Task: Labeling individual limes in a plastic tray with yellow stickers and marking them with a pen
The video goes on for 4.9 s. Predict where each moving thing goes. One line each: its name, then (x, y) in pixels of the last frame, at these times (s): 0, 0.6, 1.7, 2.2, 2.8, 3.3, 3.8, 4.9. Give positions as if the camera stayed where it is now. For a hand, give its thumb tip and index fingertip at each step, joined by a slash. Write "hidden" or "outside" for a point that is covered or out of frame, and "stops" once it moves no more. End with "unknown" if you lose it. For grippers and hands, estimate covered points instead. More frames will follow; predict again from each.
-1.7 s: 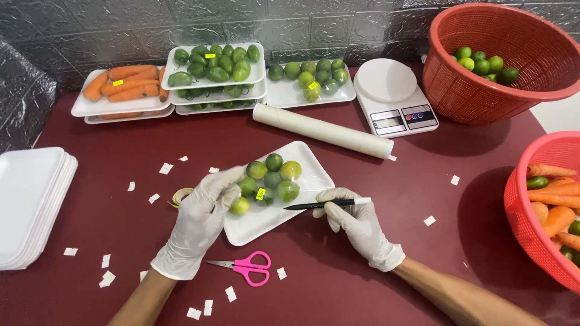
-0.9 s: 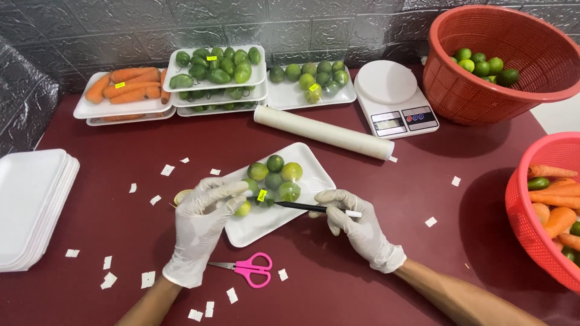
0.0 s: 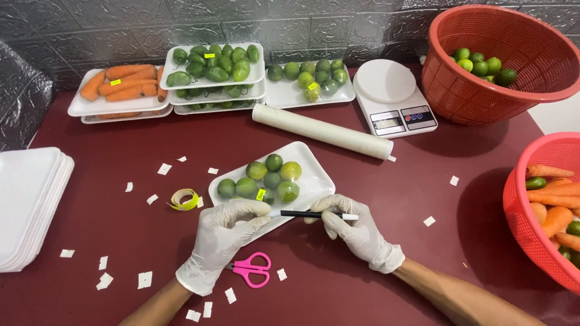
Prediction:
black pen with white cap: (310, 215) (305, 218) (197, 158) (174, 157) stops
wrapped white tray of limes with yellow sticker: (272, 192) (272, 192) (272, 192) (268, 184) (285, 191) (294, 203) (295, 202) (289, 194)
left hand: (269, 220)/(264, 208) (271, 224)/(272, 213) (208, 179)/(194, 164) (212, 180)/(207, 169) (220, 176)/(236, 162) (225, 183)/(244, 169) (224, 181)/(243, 166) (220, 180)/(243, 166)
right hand: (325, 214)/(316, 210) (319, 220)/(308, 214) (327, 190)/(328, 170) (333, 186)/(336, 162) (350, 168)/(332, 162) (350, 159)/(327, 168) (348, 160)/(328, 172) (365, 175)/(339, 178)

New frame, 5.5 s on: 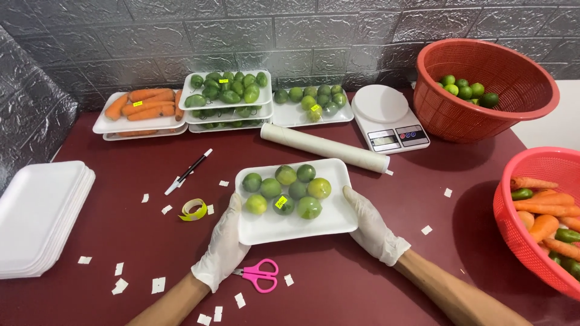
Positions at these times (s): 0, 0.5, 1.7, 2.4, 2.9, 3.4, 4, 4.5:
wrapped white tray of limes with yellow sticker: (295, 201) (298, 200) (294, 198) (286, 195) (285, 194) (288, 200) (294, 206) (301, 207)
left hand: (235, 189)/(259, 181) (235, 191)/(262, 184) (241, 214)/(250, 200) (226, 194)/(249, 186) (228, 195)/(253, 195) (235, 193)/(253, 188) (237, 196)/(254, 192) (238, 193)/(272, 185)
right hand: (343, 178)/(325, 193) (349, 179)/(330, 186) (326, 213)/(320, 201) (328, 209)/(326, 181) (277, 239)/(246, 194) (295, 251)/(275, 171) (299, 261)/(275, 174) (302, 247)/(278, 172)

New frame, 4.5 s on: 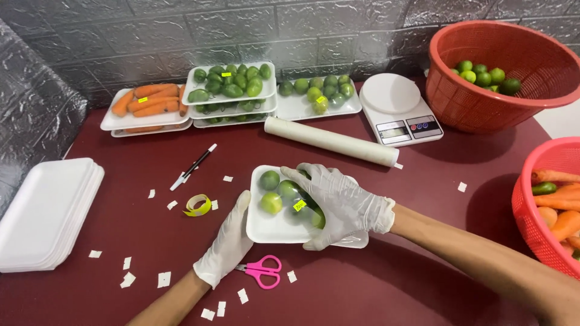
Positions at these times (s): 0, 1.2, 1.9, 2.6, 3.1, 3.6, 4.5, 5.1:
wrapped white tray of limes with yellow sticker: (305, 206) (326, 87) (329, 89) (331, 90) (334, 88) (335, 85) (322, 85) (321, 85)
left hand: (241, 191)/(275, 183) (249, 194)/(270, 185) (251, 195)/(272, 185) (252, 200)/(275, 187) (255, 214)/(285, 207) (254, 200)/(277, 189) (255, 202)/(276, 190) (257, 203)/(283, 197)
right hand: (307, 247)/(281, 169) (319, 113)/(319, 55) (324, 117)/(314, 63) (382, 87)/(379, 100) (388, 99)/(378, 88) (380, 92)/(373, 87) (364, 81)/(358, 83) (399, 75)/(418, 50)

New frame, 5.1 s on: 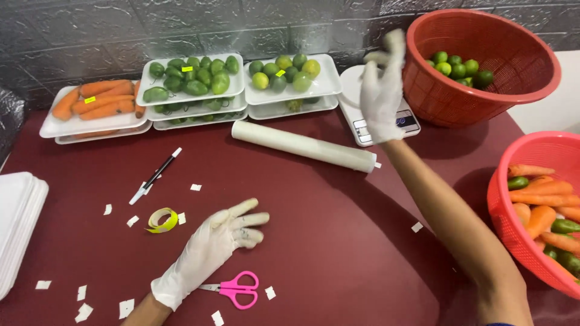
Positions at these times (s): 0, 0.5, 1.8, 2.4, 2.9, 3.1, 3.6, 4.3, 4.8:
roll of plastic wrap: (304, 146) (301, 146) (299, 143) (285, 154) (280, 161) (280, 158) (273, 166) stops
left hand: (225, 212)/(255, 202) (255, 251)/(259, 270) (250, 252)/(232, 270) (251, 249)/(235, 269) (253, 246)/(238, 269) (251, 244)/(239, 267) (251, 242)/(241, 266) (254, 243)/(248, 267) (254, 243)/(250, 267)
right hand: (371, 67)/(391, 41) (294, 156)/(294, 129) (297, 149)/(299, 135) (293, 158)/(284, 152) (292, 166)/(283, 158) (285, 167)/(283, 143) (297, 160)/(280, 150) (281, 171)/(279, 144) (282, 169)/(279, 148)

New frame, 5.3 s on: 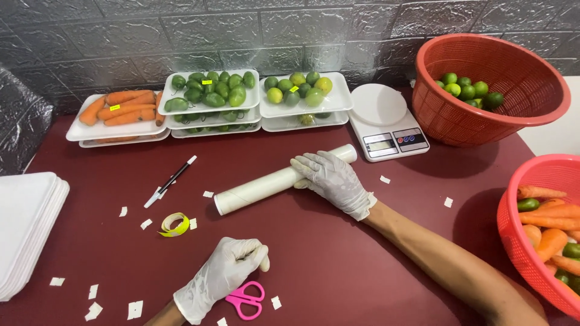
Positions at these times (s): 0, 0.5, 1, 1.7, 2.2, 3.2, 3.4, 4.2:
left hand: (264, 250)/(261, 274) (251, 236)/(246, 222) (257, 205)/(245, 162) (265, 195)/(273, 174) (275, 195)/(277, 164) (267, 188)/(270, 173) (265, 188)/(270, 174) (242, 186)/(239, 172)
right hand: (294, 182)/(292, 161) (297, 182)/(294, 165) (295, 186)/(294, 161) (290, 194)/(287, 162) (291, 196)/(282, 169) (290, 193)/(290, 165) (292, 192)/(284, 166) (297, 185)/(291, 160)

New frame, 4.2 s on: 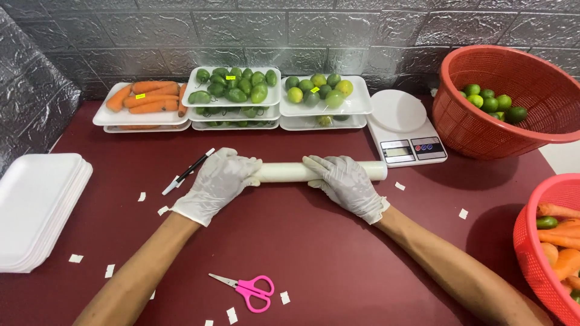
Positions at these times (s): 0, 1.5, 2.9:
left hand: (256, 182)/(255, 168) (252, 177)/(244, 168) (268, 194)/(272, 169)

